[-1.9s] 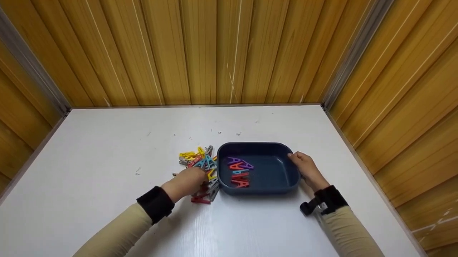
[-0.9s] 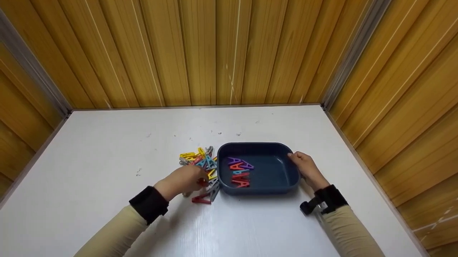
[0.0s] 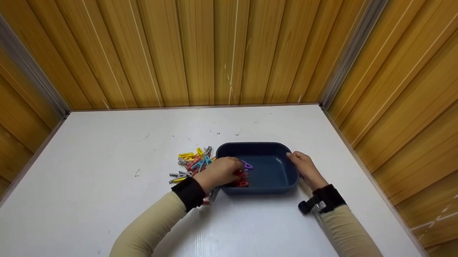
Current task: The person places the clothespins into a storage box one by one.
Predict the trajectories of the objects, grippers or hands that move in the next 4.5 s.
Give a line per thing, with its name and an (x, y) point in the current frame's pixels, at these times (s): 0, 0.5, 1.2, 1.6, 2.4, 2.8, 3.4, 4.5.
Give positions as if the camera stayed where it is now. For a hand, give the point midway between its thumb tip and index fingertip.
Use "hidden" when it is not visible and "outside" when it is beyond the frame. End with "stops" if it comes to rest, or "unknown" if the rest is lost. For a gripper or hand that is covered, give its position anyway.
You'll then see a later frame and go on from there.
red clothespin: (237, 175) (235, 182) (231, 184) stops
yellow clothespin: (177, 181) (177, 181) hidden hidden (188, 178) (188, 179) (215, 163) (234, 171)
left hand: (245, 177) (243, 184) (227, 172) (195, 181) (192, 182) (192, 183) (221, 167) (240, 173)

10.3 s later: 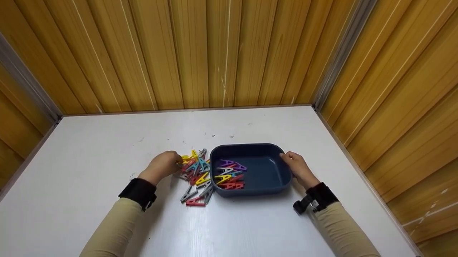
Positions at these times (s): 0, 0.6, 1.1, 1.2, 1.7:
gray clothespin: hidden (178, 166) (179, 159) (185, 155) (213, 150)

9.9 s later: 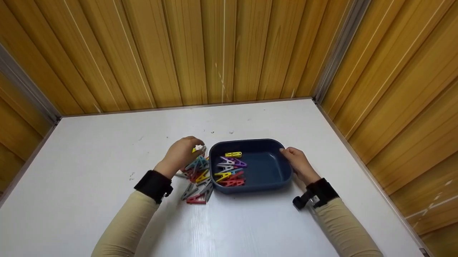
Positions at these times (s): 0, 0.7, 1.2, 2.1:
coral red clothespin: hidden (189, 159) (188, 155) (212, 141)

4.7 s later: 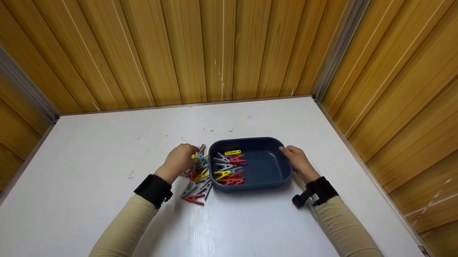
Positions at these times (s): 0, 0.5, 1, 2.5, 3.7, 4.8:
light blue clothespin: hidden (195, 160) (195, 162) (241, 164) (241, 168) (241, 168)

